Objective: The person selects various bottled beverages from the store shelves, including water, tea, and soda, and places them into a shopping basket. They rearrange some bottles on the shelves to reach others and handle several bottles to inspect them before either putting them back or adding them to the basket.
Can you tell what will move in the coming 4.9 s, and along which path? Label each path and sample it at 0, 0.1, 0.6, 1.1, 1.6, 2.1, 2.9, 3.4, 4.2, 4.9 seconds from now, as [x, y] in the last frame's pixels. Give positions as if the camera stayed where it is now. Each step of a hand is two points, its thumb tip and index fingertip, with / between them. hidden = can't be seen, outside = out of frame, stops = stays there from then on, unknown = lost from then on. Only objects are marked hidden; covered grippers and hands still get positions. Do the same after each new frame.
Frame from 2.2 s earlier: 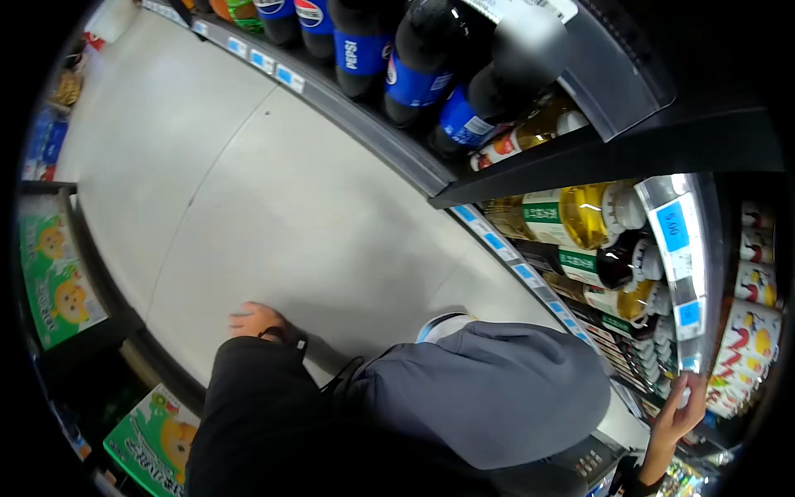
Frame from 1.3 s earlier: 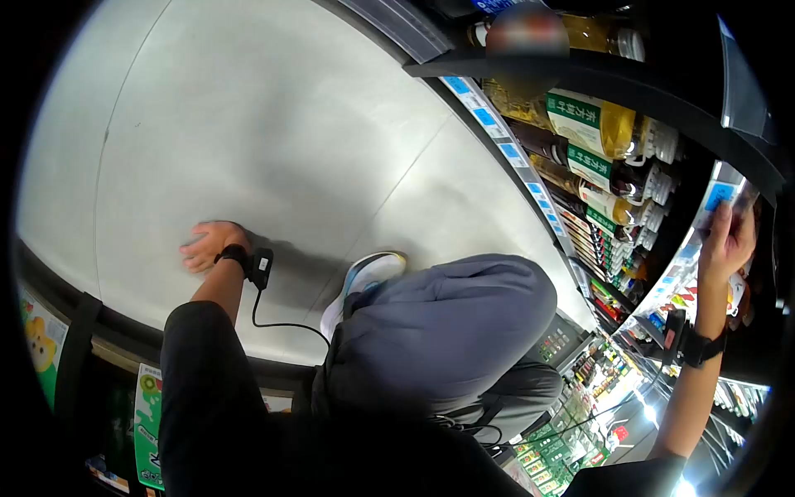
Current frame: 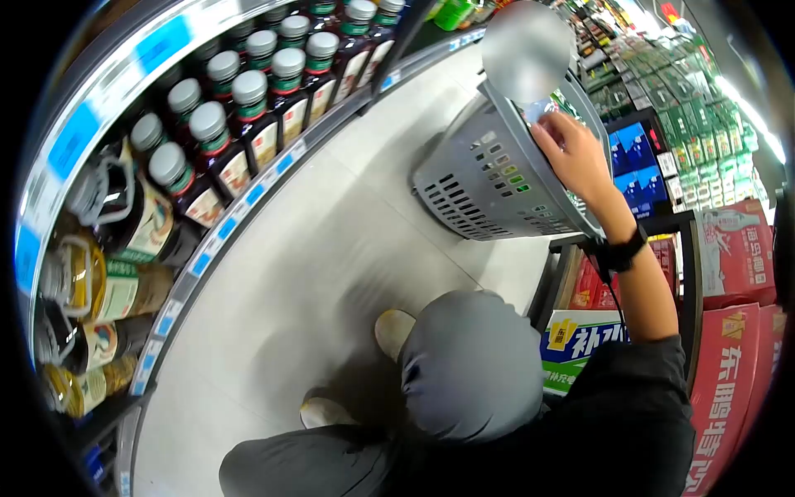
gray shopping basket: [515, 168] [516, 173] [530, 158] [518, 187] [525, 212] [531, 207] [533, 209] [537, 200] stops
blue sports drink bottle: hidden [577, 181] [577, 181] [577, 181] [577, 181] [577, 181] [577, 181] [569, 187] [542, 190] hidden
left hand: [243, 463]/[247, 470] [232, 457]/[239, 464] [234, 363]/[227, 374] [364, 278]/[380, 250] [253, 219]/[275, 188] unknown
right hand: [534, 128]/[543, 130] [550, 160]/[556, 162] [554, 186]/[533, 186] [528, 308]/[515, 259] [546, 335]/[551, 305] [547, 335]/[553, 311] [538, 338]/[543, 313] [573, 197]/[573, 148] [551, 208]/[548, 160] unknown

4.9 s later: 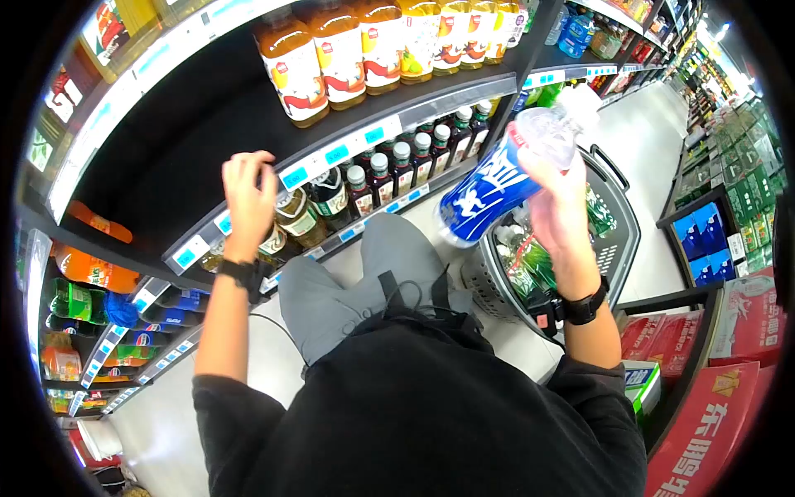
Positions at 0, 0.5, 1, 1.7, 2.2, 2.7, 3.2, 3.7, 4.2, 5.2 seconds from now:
blue sports drink bottle: [503, 176] [408, 206] [223, 162] [220, 122] [231, 108] [248, 79] [252, 70] [246, 67] [236, 62] [236, 62]
blue sports drink bottle: hidden hidden [575, 238] [571, 230] [596, 225] [628, 301] [623, 341] [611, 326] [582, 279] [242, 186]
left hand: [267, 165]/[268, 157] [411, 241]/[423, 220] [214, 149]/[230, 148] [246, 128]/[236, 115] [248, 120]/[233, 102] [250, 78]/[212, 78] [258, 69]/[255, 66] [242, 57]/[243, 57] [237, 82]/[236, 77] [239, 209]/[274, 198]
right hand: [520, 154]/[531, 117] [441, 142]/[421, 125] [582, 223]/[589, 216] [563, 240]/[575, 224] [586, 240]/[606, 221] [616, 306]/[646, 291] [610, 353]/[643, 342] [592, 336]/[631, 313] [568, 301]/[602, 272] [498, 231]/[503, 207]

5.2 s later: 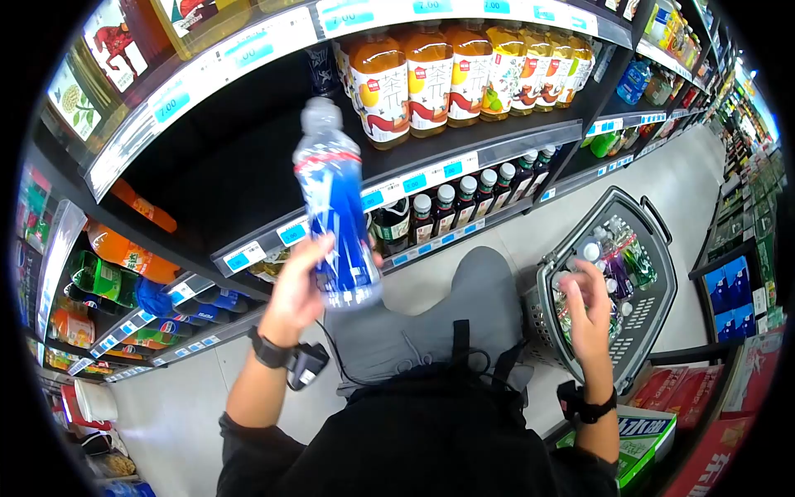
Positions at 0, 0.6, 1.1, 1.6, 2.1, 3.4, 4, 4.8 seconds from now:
blue sports drink bottle: [335, 209] [302, 94] [326, 86] [327, 85] [328, 83] [328, 83] [328, 83] hidden
blue sports drink bottle: [586, 253] [586, 253] [586, 253] [586, 253] [586, 253] [506, 288] [302, 105] [308, 96]
left hand: [326, 231]/[358, 223] [314, 97]/[301, 89] [332, 84]/[315, 74] [343, 95]/[338, 91] [354, 144]/[344, 136] [510, 328]/[501, 270] [326, 110]/[312, 95] [321, 85]/[316, 84]
right hand: [567, 284]/[573, 261] [547, 334]/[562, 320] [548, 333]/[562, 319] [551, 338]/[564, 326] [586, 280]/[598, 267] [662, 262]/[673, 241] [598, 339]/[600, 343] [578, 347]/[579, 358]

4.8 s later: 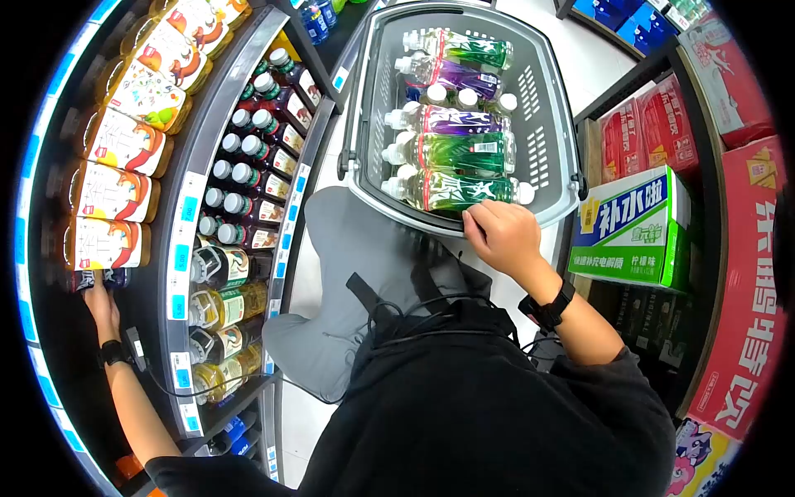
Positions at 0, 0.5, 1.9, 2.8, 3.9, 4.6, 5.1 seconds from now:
green sports drink bottle: [453, 153] [453, 152] [424, 149] [151, 391] [109, 380] [94, 372] [97, 366]
left hand: [96, 262]/[96, 260] [137, 301]/[124, 296] [143, 302]/[123, 290] [118, 395]/[129, 375] [97, 383]/[92, 365] [110, 362]/[110, 362] [129, 362]/[120, 349]
right hand: [468, 213]/[482, 223] [498, 171]/[500, 154] [467, 162]/[426, 146] [348, 266]/[324, 232] [421, 239]/[415, 205] [427, 242]/[418, 213] [455, 201]/[448, 167]

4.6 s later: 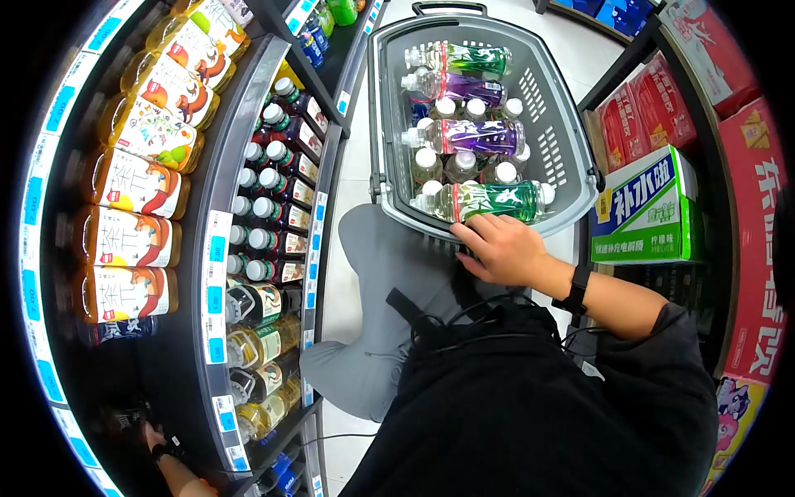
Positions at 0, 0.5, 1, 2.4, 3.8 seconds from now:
green sports drink bottle: [484, 201] [473, 202] [472, 162] [155, 455] [145, 431]
left hand: [141, 409]/[140, 409] [169, 412]/[157, 399] [322, 391]/[312, 382] [137, 445]/[137, 450] [138, 421]/[138, 441]
right hand: [467, 254]/[457, 227] [486, 210]/[476, 178] [487, 196]/[485, 157] [489, 180]/[482, 170] [467, 222]/[474, 225]

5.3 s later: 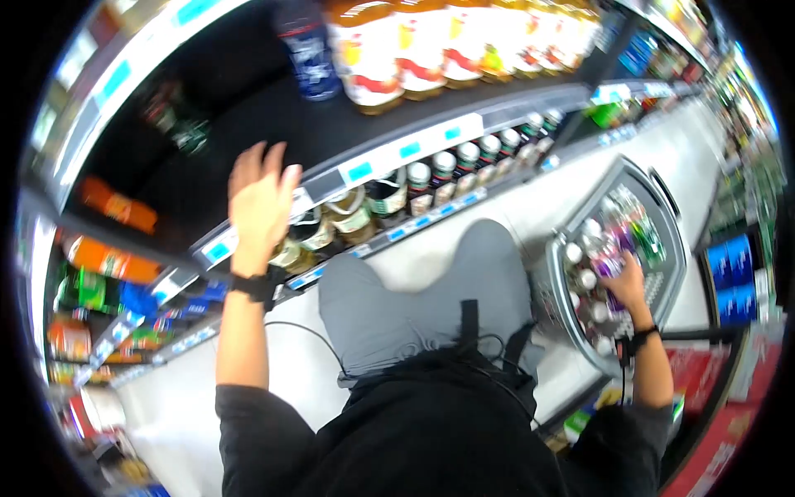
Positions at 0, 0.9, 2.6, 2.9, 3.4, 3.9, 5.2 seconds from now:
purple sports drink bottle: [605, 255] [376, 257] [220, 83] [230, 73] stops
purple sports drink bottle: [621, 232] [621, 232] [621, 232] [621, 232] [617, 229] [613, 228] [488, 218]
left hand: [292, 166]/[277, 144] [362, 213]/[403, 236] [223, 76]/[217, 85] [335, 123]/[328, 101] [349, 123]/[339, 100] [351, 122]/[339, 102] [514, 212]/[505, 193]
right hand: [604, 276]/[620, 251] [547, 295]/[558, 273] [577, 318]/[584, 318] [602, 289]/[603, 291] [619, 246]/[629, 235] [615, 248]/[628, 238] [530, 197]/[503, 192]

